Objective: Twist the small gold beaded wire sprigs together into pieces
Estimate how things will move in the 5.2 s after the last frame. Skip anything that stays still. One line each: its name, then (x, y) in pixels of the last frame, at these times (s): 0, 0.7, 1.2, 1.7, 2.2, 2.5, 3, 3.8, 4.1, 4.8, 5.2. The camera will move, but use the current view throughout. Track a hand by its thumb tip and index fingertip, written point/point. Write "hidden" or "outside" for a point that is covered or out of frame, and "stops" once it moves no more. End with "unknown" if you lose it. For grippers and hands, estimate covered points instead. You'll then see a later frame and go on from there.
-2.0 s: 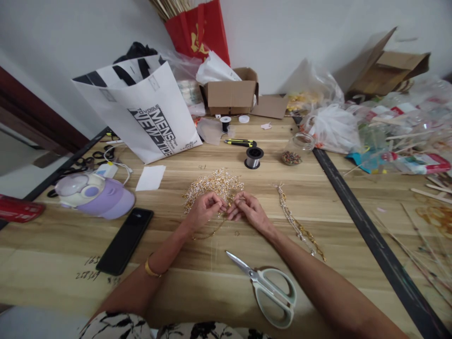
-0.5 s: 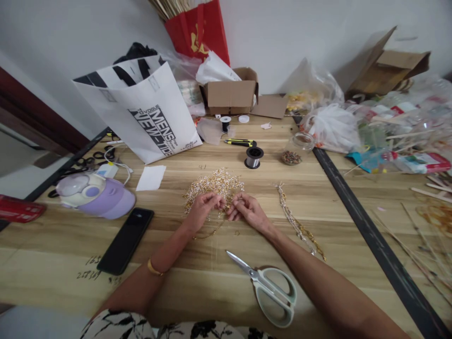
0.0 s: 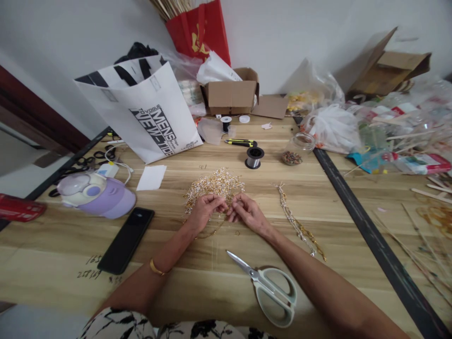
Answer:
left hand: (226, 199)/(225, 207) (231, 210)/(229, 212) stops

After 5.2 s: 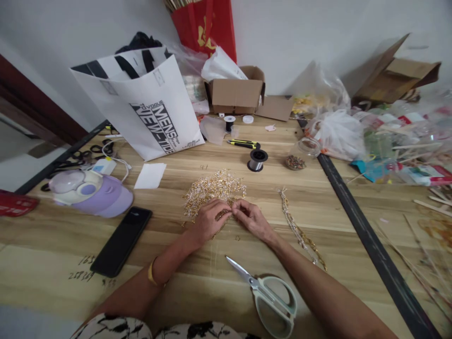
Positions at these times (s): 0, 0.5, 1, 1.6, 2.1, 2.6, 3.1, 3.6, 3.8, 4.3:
left hand: (231, 213)/(232, 214) (231, 212)/(230, 216) (229, 205)/(228, 209) (224, 199)/(221, 203) (225, 203)/(221, 206) (225, 202)/(221, 206) (226, 203)/(224, 206) (228, 203)/(224, 206) (229, 206)/(225, 208) (231, 213)/(225, 213)
right hand: (232, 210)/(234, 214) (232, 211)/(233, 215) (233, 209)/(235, 210) (235, 206)/(236, 209) (236, 208)/(234, 210) (228, 220)/(226, 208) (231, 212)/(230, 212) stops

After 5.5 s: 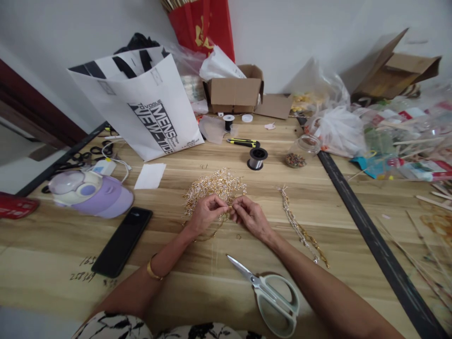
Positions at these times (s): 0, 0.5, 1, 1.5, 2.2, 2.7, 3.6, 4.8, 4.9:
gold beaded wire strand: (222, 222) (222, 222) (222, 222) (227, 216) stops
left hand: (230, 209)/(225, 210) (227, 207)/(225, 207) (225, 208)/(229, 205) (227, 214)/(236, 201) (231, 213)/(233, 213) stops

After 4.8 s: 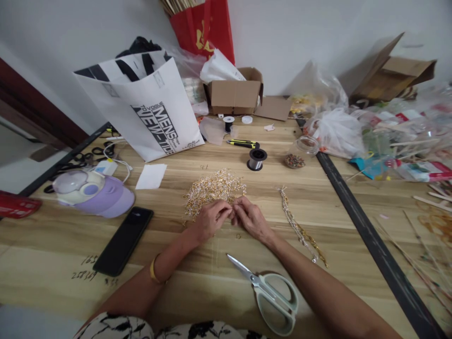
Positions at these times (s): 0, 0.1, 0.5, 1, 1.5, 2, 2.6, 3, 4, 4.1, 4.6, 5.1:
gold beaded wire strand: (230, 216) (229, 215) (229, 215) (229, 212) (228, 213) (228, 213) (227, 214) (227, 214) (220, 217) (220, 218) (224, 215) (223, 215)
left hand: (231, 210)/(232, 214) (229, 208)/(230, 211) (229, 208)/(229, 212) (228, 207)/(228, 212) (228, 207)/(228, 212) (226, 206)/(226, 211) (226, 206)/(225, 211) (224, 207)/(225, 211) (226, 204)/(223, 206) (226, 204)/(223, 206) (227, 206)/(225, 208) (229, 207)/(227, 209)
right hand: (235, 207)/(234, 211) (234, 207)/(233, 210) (235, 206)/(234, 209) (235, 207)/(238, 211) (237, 205)/(238, 210) (236, 207)/(236, 212) (236, 207)/(237, 212) (235, 209)/(236, 213) (242, 202)/(242, 199) (239, 207)/(239, 200) (234, 209)/(228, 204) (231, 211)/(230, 210)

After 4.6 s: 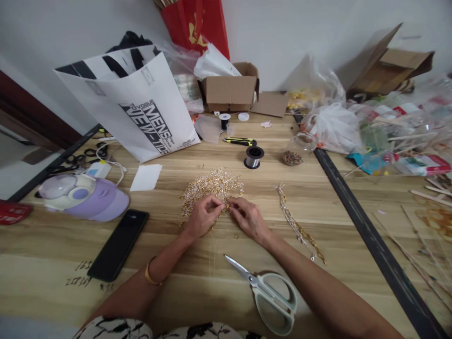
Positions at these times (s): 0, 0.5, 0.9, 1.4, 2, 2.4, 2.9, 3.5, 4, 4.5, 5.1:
left hand: (224, 207)/(222, 208) (225, 207)/(223, 209) (226, 207)/(224, 209) (225, 206)/(223, 208) (223, 205)/(222, 211) (222, 201)/(220, 211) (224, 202)/(220, 208) (222, 200)/(220, 205) (230, 215)/(228, 213) (227, 207)/(225, 211) (229, 209)/(227, 214)
right hand: (231, 209)/(225, 205) (227, 212)/(227, 210) (229, 211)/(229, 214) (230, 211)/(228, 213) (231, 211)/(229, 213) (230, 212)/(227, 214) (228, 213)/(224, 214) (230, 211)/(227, 212) (232, 211)/(228, 213) (234, 209)/(231, 200) (231, 211)/(228, 212)

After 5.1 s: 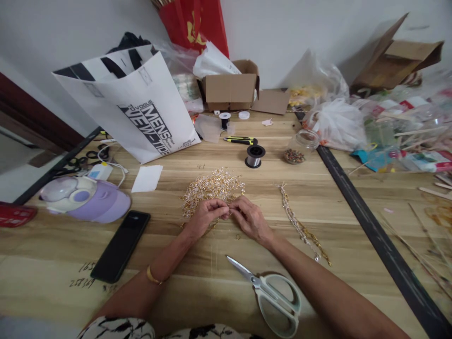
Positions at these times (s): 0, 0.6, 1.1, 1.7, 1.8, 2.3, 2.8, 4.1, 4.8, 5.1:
gold beaded wire strand: (217, 220) (216, 220) (217, 220) (227, 215) (227, 215) (228, 215) (229, 215) (227, 212) (221, 217) (220, 217)
right hand: (232, 211)/(229, 213) (232, 214)/(229, 217) (232, 212)/(231, 214) (230, 209)/(229, 210) (230, 209)/(228, 210) (229, 211)/(228, 213) (230, 209)/(230, 212) (238, 201)/(239, 206) (233, 208)/(235, 212) (233, 208)/(235, 211)

